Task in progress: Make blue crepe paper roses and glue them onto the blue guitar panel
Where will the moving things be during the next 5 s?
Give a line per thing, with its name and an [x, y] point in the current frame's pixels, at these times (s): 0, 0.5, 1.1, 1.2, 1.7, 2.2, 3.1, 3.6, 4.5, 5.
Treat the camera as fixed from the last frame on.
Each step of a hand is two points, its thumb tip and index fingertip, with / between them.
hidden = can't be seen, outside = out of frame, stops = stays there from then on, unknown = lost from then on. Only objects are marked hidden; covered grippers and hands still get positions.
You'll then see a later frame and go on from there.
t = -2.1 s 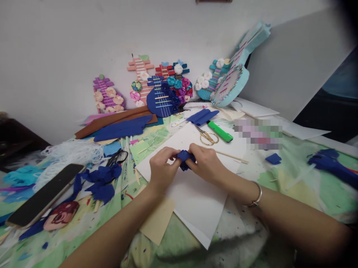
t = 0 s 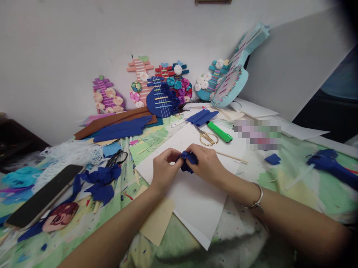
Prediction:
blue crepe paper rose: [189, 160] [189, 156] [187, 156] [187, 156] [187, 156] [188, 155] [184, 153] [181, 156] stops
left hand: [183, 158]/[183, 157] [183, 157]/[180, 150] [181, 156]/[178, 152] [180, 156]/[176, 151] [179, 157]/[176, 152] [181, 157]/[178, 166] [174, 143]/[185, 148] [184, 159]/[183, 150] unknown
right hand: [189, 158]/[187, 156] [192, 153]/[188, 146] [187, 157]/[183, 150] [188, 157]/[184, 150] [189, 157]/[185, 150] [188, 155]/[185, 149] [191, 142]/[185, 145] [189, 149]/[184, 146] [183, 163]/[182, 155] [184, 158]/[186, 154]

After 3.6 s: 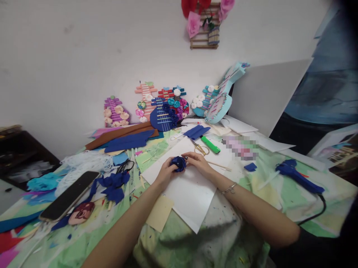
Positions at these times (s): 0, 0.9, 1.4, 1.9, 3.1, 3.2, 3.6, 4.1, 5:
right hand: [185, 158]/[181, 156] [180, 170]/[180, 164] [181, 166]/[183, 163] [182, 166]/[184, 160] [183, 165]/[184, 158] [183, 164]/[184, 158] [186, 164]/[183, 157] [184, 167]/[182, 163] [180, 169]/[181, 162]

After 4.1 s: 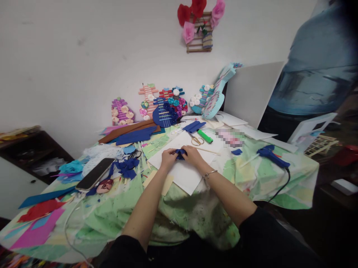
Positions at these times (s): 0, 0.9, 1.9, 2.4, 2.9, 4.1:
blue crepe paper rose: [180, 153] [179, 153] [166, 144] [166, 145] [166, 144] [175, 147]
blue guitar panel with roses: [164, 115] [164, 115] [164, 115] [166, 113] [169, 109] [174, 127]
left hand: [179, 150]/[178, 147] [180, 149]/[178, 146] [166, 141]/[166, 142] [168, 144]/[166, 143] [168, 143]/[168, 143] [174, 143]/[172, 144]
right hand: [183, 153]/[181, 151] [179, 155]/[180, 150] [177, 117]/[179, 117] unknown

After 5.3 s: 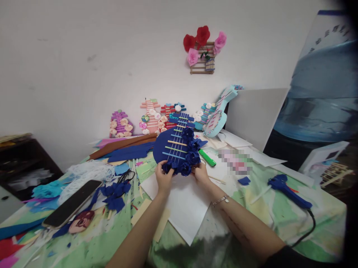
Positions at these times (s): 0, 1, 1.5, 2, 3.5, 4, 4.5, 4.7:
blue crepe paper rose: [168, 168] [170, 168] [166, 165] hidden [176, 156] [176, 164] [174, 164] [173, 164]
blue guitar panel with roses: [176, 147] [176, 145] [177, 145] [169, 148] [174, 146] [179, 143] stops
left hand: [174, 165]/[168, 162] [171, 164]/[170, 162] [164, 161]/[162, 159] unknown
right hand: [191, 168]/[190, 160] [191, 167]/[191, 160] [192, 167]/[192, 160] [190, 170]/[188, 161] [188, 163]/[189, 159] [195, 163]/[195, 158] stops

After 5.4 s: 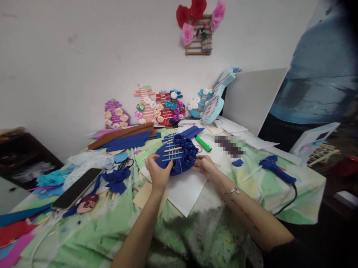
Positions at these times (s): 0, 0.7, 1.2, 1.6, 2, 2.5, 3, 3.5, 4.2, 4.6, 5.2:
blue crepe paper rose: [164, 165] [184, 169] [184, 173] [185, 176] [184, 179] [184, 184] [182, 192] [183, 189] [184, 190] [184, 187] [184, 186]
left hand: [170, 161]/[160, 156] [189, 173]/[184, 160] [185, 175]/[184, 166] [186, 175]/[179, 171] [187, 178]/[185, 170] [185, 182]/[183, 176] [179, 182]/[183, 179] [181, 180]/[184, 177] [180, 182]/[186, 180] [183, 181]/[185, 178] [182, 180]/[183, 177]
right hand: [193, 164]/[192, 160] [199, 169]/[198, 169] [191, 177]/[189, 169] [193, 178]/[189, 166] [194, 179]/[186, 169] [194, 179]/[187, 171] [193, 184]/[190, 180] [193, 181]/[187, 182] [192, 181]/[186, 182] [191, 179]/[186, 178] [193, 178]/[185, 172]

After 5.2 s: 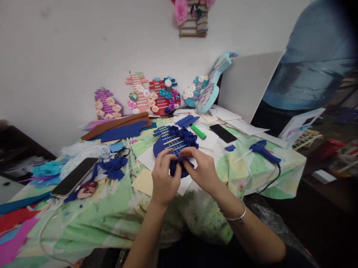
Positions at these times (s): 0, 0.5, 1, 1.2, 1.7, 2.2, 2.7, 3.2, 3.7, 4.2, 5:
left hand: [178, 162]/[179, 159] [175, 162]/[178, 159] [173, 163]/[172, 155] [176, 164]/[176, 156] [184, 167]/[181, 158] [186, 169]/[182, 163] [182, 170]/[181, 161] [180, 169]/[181, 164] [181, 168]/[179, 161] [176, 163]/[176, 160] [183, 171]/[184, 158]
right hand: [188, 160]/[180, 155] [186, 159]/[179, 156] [185, 163]/[182, 151] [188, 163]/[184, 153] [189, 162]/[182, 155] [187, 164]/[180, 164] [187, 165]/[177, 158] [185, 165]/[179, 167] [188, 166]/[179, 161] [190, 165]/[187, 153] [188, 173]/[182, 160]

